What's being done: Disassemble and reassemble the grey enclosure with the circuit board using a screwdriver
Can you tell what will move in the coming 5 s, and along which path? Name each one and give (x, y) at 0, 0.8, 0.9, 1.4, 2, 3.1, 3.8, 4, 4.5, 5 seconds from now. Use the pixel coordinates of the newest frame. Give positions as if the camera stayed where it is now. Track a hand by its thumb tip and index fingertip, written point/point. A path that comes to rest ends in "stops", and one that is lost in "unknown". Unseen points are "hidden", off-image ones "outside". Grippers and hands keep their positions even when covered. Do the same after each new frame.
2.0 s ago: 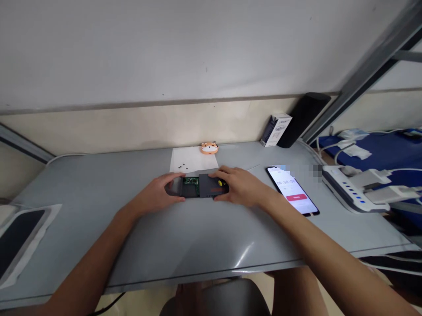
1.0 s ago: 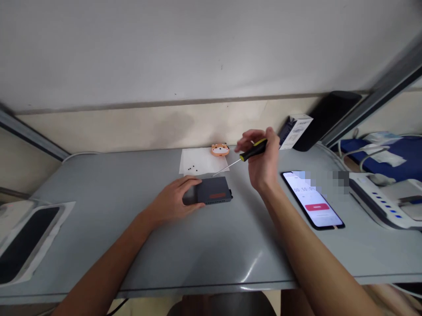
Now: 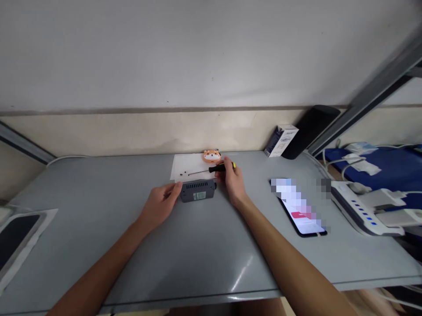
grey metal enclosure: (198, 190) (204, 188) (205, 190) (204, 190) (207, 188) (197, 193) stops
black and yellow screwdriver: (215, 169) (240, 167) (239, 169) (237, 170) (232, 164) (213, 170) (216, 178) (216, 177) (209, 172) (205, 174)
small black screw: (188, 175) (212, 179) (212, 181) hidden hidden hidden hidden hidden hidden hidden
left hand: (183, 180)/(173, 203) (205, 188)/(209, 182) (206, 187)/(209, 184) (205, 188)/(208, 187) (203, 188)/(212, 190) (165, 174)/(170, 180) (183, 191)/(186, 184) (185, 192)/(188, 185) (178, 182)/(178, 180) (172, 180)/(183, 174)
right hand: (223, 153)/(217, 166) (250, 151)/(246, 162) (249, 153)/(244, 163) (245, 157)/(243, 164) (244, 151)/(237, 161) (220, 160)/(216, 168) (223, 166)/(220, 173) (223, 165)/(220, 173) (215, 163)/(212, 169) (210, 167)/(206, 172)

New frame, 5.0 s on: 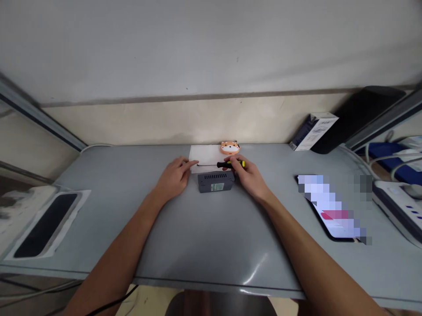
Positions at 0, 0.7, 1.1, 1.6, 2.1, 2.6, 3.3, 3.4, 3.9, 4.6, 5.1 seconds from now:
grey metal enclosure: (216, 182) (216, 182) (216, 180) (222, 187) (223, 187) (221, 182) stops
black and yellow screwdriver: (223, 164) (223, 164) (245, 153) (256, 151) (255, 149) (261, 155) (241, 164) stops
small black screw: (198, 165) (198, 166) (214, 150) (217, 154) (221, 157) (224, 161) (207, 174) (206, 173) (205, 173) hidden hidden
left hand: (188, 169)/(199, 163) (187, 167)/(196, 165) (209, 189)/(210, 176) (215, 176)/(213, 178) (214, 204)/(220, 172) (213, 180)/(215, 183) (198, 162)/(204, 169) (202, 166)/(204, 171) (201, 171)/(206, 173) (201, 174)/(208, 174) (201, 175)/(208, 175)
right hand: (229, 156)/(223, 162) (229, 155)/(224, 162) (258, 141)/(247, 150) (272, 140)/(260, 148) (271, 137)/(259, 147) (274, 141)/(271, 149) (251, 150)/(246, 158) stops

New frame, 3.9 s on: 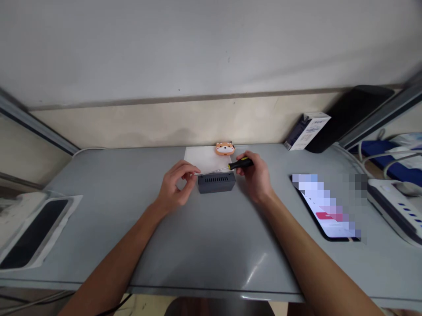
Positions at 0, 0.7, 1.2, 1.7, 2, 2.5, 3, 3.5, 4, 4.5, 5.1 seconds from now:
black and yellow screwdriver: (235, 165) (235, 165) (236, 165) (237, 165) (239, 163) (218, 164) (217, 168) (262, 163) (258, 165) (257, 168) (255, 169)
small black screw: (192, 166) (192, 166) (192, 166) (192, 166) (192, 166) (192, 166) (191, 167) (228, 164) (224, 170) (225, 175) (224, 175)
left hand: (195, 174)/(200, 176) (195, 177)/(202, 177) (195, 178)/(202, 178) (195, 180)/(202, 180) (200, 183)/(201, 181) (204, 186)/(203, 184) (182, 172)/(189, 177) (204, 186)/(215, 185) (214, 183)/(218, 177) (216, 184)/(221, 177) (213, 182)/(219, 177)
right hand: (245, 152)/(240, 159) (244, 152)/(240, 159) (244, 154)/(240, 160) (246, 154)/(241, 160) (249, 150)/(245, 158) (225, 156)/(218, 163) (225, 159)/(217, 165) (274, 156)/(273, 160) (270, 157)/(269, 161) (268, 160)/(267, 164) (268, 162)/(266, 164)

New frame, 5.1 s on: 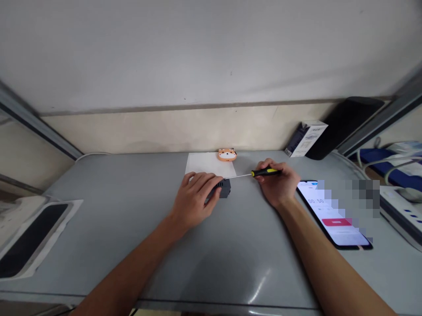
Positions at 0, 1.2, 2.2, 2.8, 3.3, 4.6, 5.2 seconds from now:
black and yellow screwdriver: (259, 173) (263, 170) (260, 172) (265, 170) (250, 215) (251, 211) (258, 205)
left hand: (217, 185)/(224, 180) (214, 187)/(225, 179) (192, 181)/(200, 180) (206, 186)/(204, 183) (204, 180)/(208, 187) (204, 180)/(207, 183) (218, 200)/(226, 194)
right hand: (272, 166)/(270, 169) (274, 163)/(273, 165) (269, 155)/(268, 164) (280, 154)/(278, 162) (249, 205)/(252, 221) (259, 192)/(249, 213) (271, 186)/(257, 207)

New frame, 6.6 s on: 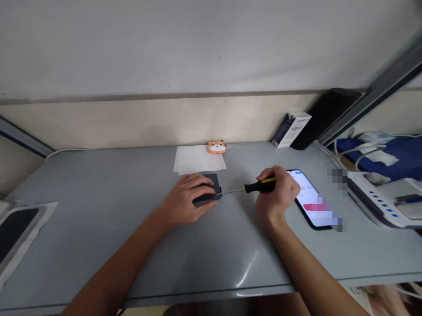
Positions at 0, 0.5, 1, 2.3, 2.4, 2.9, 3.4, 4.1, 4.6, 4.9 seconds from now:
grey metal enclosure: (207, 189) (207, 187) (201, 187) (194, 199) (194, 201) (193, 200) (196, 200) (192, 203) stops
black and yellow screwdriver: (254, 187) (253, 182) (256, 177) (236, 174) (238, 175) (232, 190) (244, 178) (236, 170) (235, 167) (238, 167)
left hand: (216, 200)/(216, 197) (214, 190)/(212, 193) (191, 162)/(189, 166) (189, 177)/(198, 181) (190, 177)/(198, 181) (194, 185)/(200, 182) (207, 200)/(210, 193) (202, 187)/(202, 186) (188, 165)/(189, 168) (188, 161)/(188, 165)
right hand: (273, 169)/(259, 182) (272, 164)/(261, 174) (272, 165)/(267, 171) (246, 158)/(237, 171) (248, 159)/(241, 172) (236, 167)/(233, 186) (252, 156)/(244, 173) (249, 152)/(240, 163) (250, 151)/(240, 161) (252, 150)/(243, 160)

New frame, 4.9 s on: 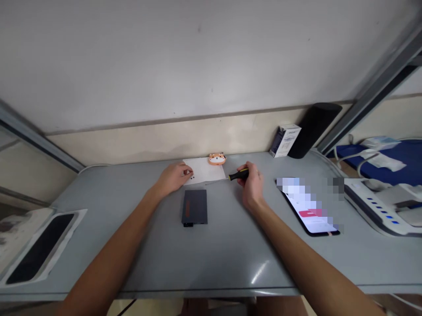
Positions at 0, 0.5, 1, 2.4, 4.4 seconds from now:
black and yellow screwdriver: (235, 176) (242, 172) (239, 174) (242, 172) (250, 174)
left hand: (193, 172)/(193, 176) (183, 171)/(186, 174) (185, 173)/(191, 176) (196, 174)/(198, 178) (191, 201)/(195, 189)
right hand: (247, 161)/(240, 170) (256, 160)/(249, 166) (252, 161)/(244, 168) (255, 159)/(249, 167) (261, 163)/(255, 170)

